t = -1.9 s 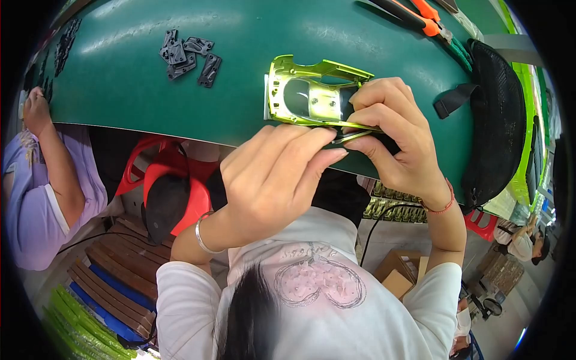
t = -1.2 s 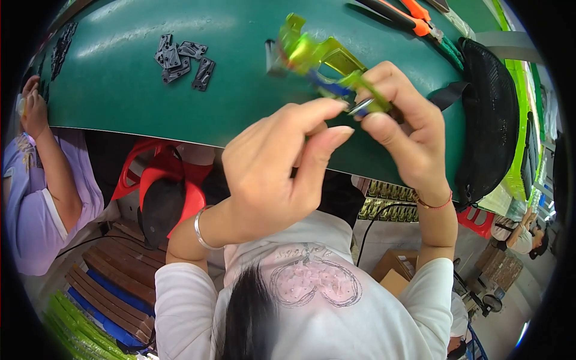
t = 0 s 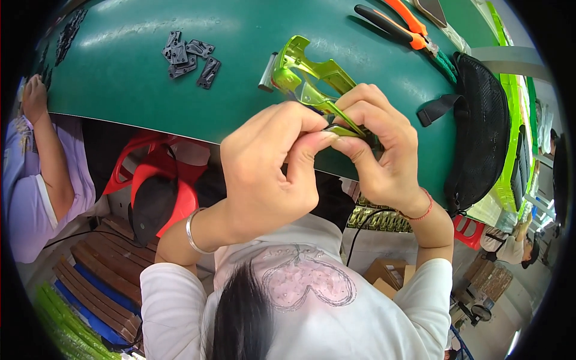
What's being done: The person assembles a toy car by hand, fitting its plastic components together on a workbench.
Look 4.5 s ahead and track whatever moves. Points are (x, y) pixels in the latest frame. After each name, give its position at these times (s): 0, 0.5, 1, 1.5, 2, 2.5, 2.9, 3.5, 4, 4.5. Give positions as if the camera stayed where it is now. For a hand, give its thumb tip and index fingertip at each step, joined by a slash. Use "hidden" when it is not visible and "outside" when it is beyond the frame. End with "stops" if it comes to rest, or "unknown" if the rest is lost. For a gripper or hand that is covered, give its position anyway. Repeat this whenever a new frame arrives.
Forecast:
lime green toy car shell: (322, 92) (337, 103) (324, 105) (349, 87) (310, 138) (433, 148) (448, 163) (419, 156) (375, 166) (364, 162)
orange-handled pliers: (423, 41) (423, 41) (423, 41) (423, 41) (423, 41) (423, 41) (408, 48) (271, 196) (277, 204) (285, 202)
left hand: (319, 130)/(314, 135) (318, 143)/(328, 130) (302, 133)/(307, 112) (350, 139)/(343, 129) (311, 202)/(322, 189) (367, 20)/(401, 0) (355, 48)/(348, 32) (228, 246)/(253, 209) (224, 229)/(252, 182) (237, 234)/(267, 197)
right hand: (335, 146)/(342, 131) (408, 109)/(374, 127) (379, 122)/(344, 134) (341, 160)/(337, 120) (327, 194)/(336, 175) (434, 187)/(427, 163) (438, 208)/(436, 180) (410, 195)/(402, 177) (372, 224)/(370, 208) (359, 196)/(355, 191)

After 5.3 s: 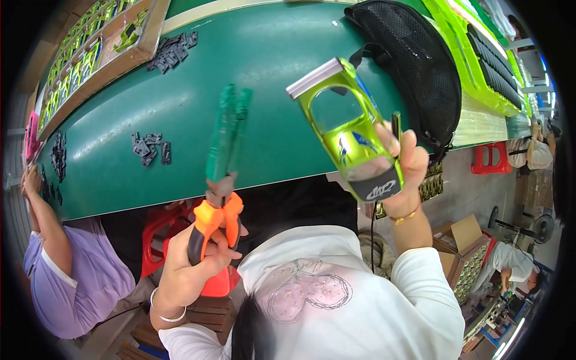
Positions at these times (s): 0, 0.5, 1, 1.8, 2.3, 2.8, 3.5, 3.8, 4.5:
lime green toy car shell: (349, 133) (359, 139) (365, 126) (231, 153) (233, 161) (231, 168) (242, 152) (242, 153) (249, 152)
orange-handled pliers: (220, 193) (252, 137) (293, 37) (296, 42) stops
small black plastic panel: hidden hidden hidden hidden (166, 73) (237, 140) (228, 144) (231, 142) (237, 139)
left hand: (225, 259)/(235, 229) (228, 179)/(213, 141) (288, 56)/(248, 34) (160, 75)/(155, 68) (168, 79)/(164, 71) (228, 132)/(229, 116) (219, 163)/(210, 158) (220, 160)/(216, 156) (228, 152)/(224, 149)
right hand: (420, 148)/(396, 151) (410, 164)/(372, 161) (416, 132)/(400, 152) (255, 143)/(237, 125) (258, 142)/(243, 128) (253, 129)/(240, 124) (258, 124)/(249, 120) (253, 123)/(245, 121) (259, 116)/(251, 120)

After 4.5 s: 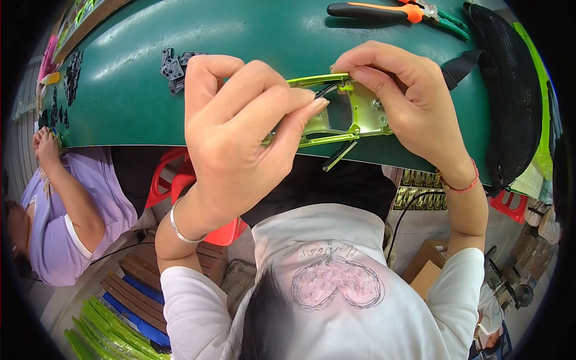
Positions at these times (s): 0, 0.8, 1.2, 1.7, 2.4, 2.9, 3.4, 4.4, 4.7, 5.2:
lime green toy car shell: (337, 112) (340, 112) (335, 107) (336, 108) (330, 122) (329, 129) (320, 125) (304, 144) (317, 168) (329, 212)
small black plastic panel: (326, 90) (328, 90) (322, 85) (320, 79) (334, 91) hidden hidden hidden (321, 101) (320, 122)
left hand: (305, 103)/(304, 97) (299, 101)/(301, 99) (293, 96)/(296, 97) (299, 86)/(293, 92) (297, 95)/(308, 85) (298, 102)/(313, 92) (298, 100)/(298, 87) (278, 128)/(278, 108) (290, 157)/(290, 123) (298, 131)/(274, 112)
right hand: (359, 71)/(344, 72) (357, 70)/(342, 74) (354, 79)/(342, 72) (342, 85)/(343, 75) (347, 96)/(341, 87) (344, 111)/(340, 100) (341, 103)/(343, 91) (313, 118)/(329, 108) (326, 120)/(322, 104) (322, 151)/(309, 141)

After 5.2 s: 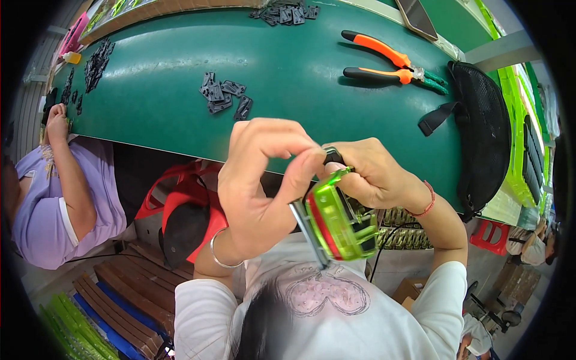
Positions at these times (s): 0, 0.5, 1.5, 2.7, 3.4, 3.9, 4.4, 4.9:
lime green toy car shell: (337, 214) (328, 216) (331, 170) outside outside outside outside hidden
lime green toy car shell: hidden hidden hidden hidden outside (322, 114) (319, 134) (322, 135)
small black plastic panel: (243, 109) (243, 109) (243, 109) (243, 109) (243, 109) (243, 109) (251, 111) (256, 108)
left hand: (318, 160)/(305, 144) (337, 161)/(323, 162) (327, 211)/(338, 171) outside outside (302, 145)/(300, 110) (238, 120)/(253, 93) (249, 120)/(254, 99)
right hand: (330, 177)/(320, 170) (334, 189)/(320, 182) (328, 160)/(314, 149) (338, 109)/(312, 111) (330, 118)/(307, 117) (335, 145)/(344, 122) (344, 162)/(351, 145) (348, 160)/(353, 147)

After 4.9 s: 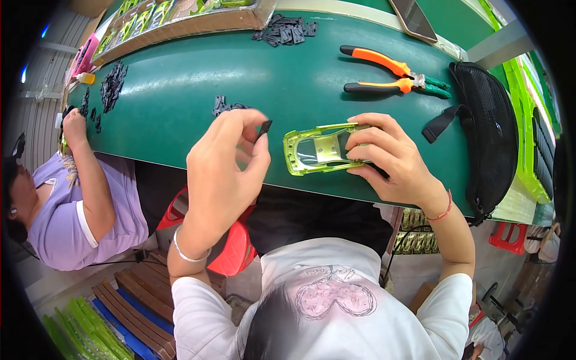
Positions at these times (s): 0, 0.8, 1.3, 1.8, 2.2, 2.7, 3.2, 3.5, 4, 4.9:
lime green toy car shell: (328, 149) (325, 165) (326, 166) (326, 169) (328, 161) (340, 168) (333, 169) (346, 163) (350, 144) (317, 195)
small black plastic panel: (265, 129) (334, 176) (331, 176) hidden hidden hidden hidden hidden hidden hidden
left hand: (259, 140)/(261, 121) (308, 189)/(322, 175) (307, 198)/(318, 173) (309, 206)/(324, 183) (318, 191)/(321, 176) (334, 197)/(334, 187) (323, 196)/(324, 185) (334, 193)/(335, 183) (339, 178)/(342, 170) (291, 180)/(312, 110)
right hand: (355, 172)/(358, 160) (357, 182)/(368, 184) (358, 184)/(366, 185) (359, 193)/(359, 182) (356, 194)/(353, 179) (351, 201)/(352, 190) (348, 195)/(346, 184) (357, 194)/(358, 183) (366, 175)/(360, 169) (364, 174)/(346, 202)

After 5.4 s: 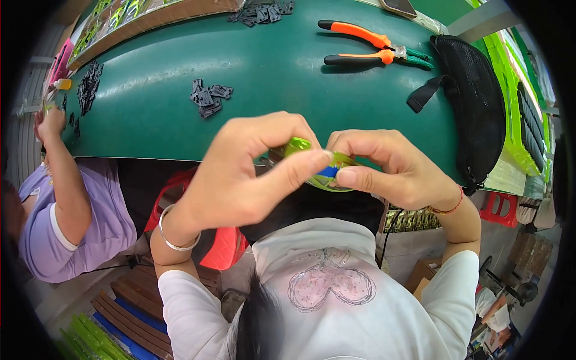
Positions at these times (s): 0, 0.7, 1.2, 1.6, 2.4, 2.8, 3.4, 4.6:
lime green toy car shell: (320, 169) (319, 122) (319, 125) (312, 132) (331, 150) (328, 157) (332, 151) (324, 154)
small black plastic panel: hidden hidden hidden hidden hidden (327, 141) (322, 128) (312, 140)
left hand: (315, 162)/(305, 165) (303, 136)/(297, 123) (274, 16)/(259, 13) (265, 14)/(267, 11) (284, 146)/(313, 118) (292, 143)/(311, 130) (290, 140)/(313, 124) (295, 146)/(290, 145)
right hand: (337, 180)/(337, 178) (326, 153)/(330, 145) (341, 119)/(345, 94) (335, 115)/(329, 108) (332, 133)/(319, 138) (326, 140)/(312, 144) (330, 134)/(318, 142) (339, 129)/(314, 136)

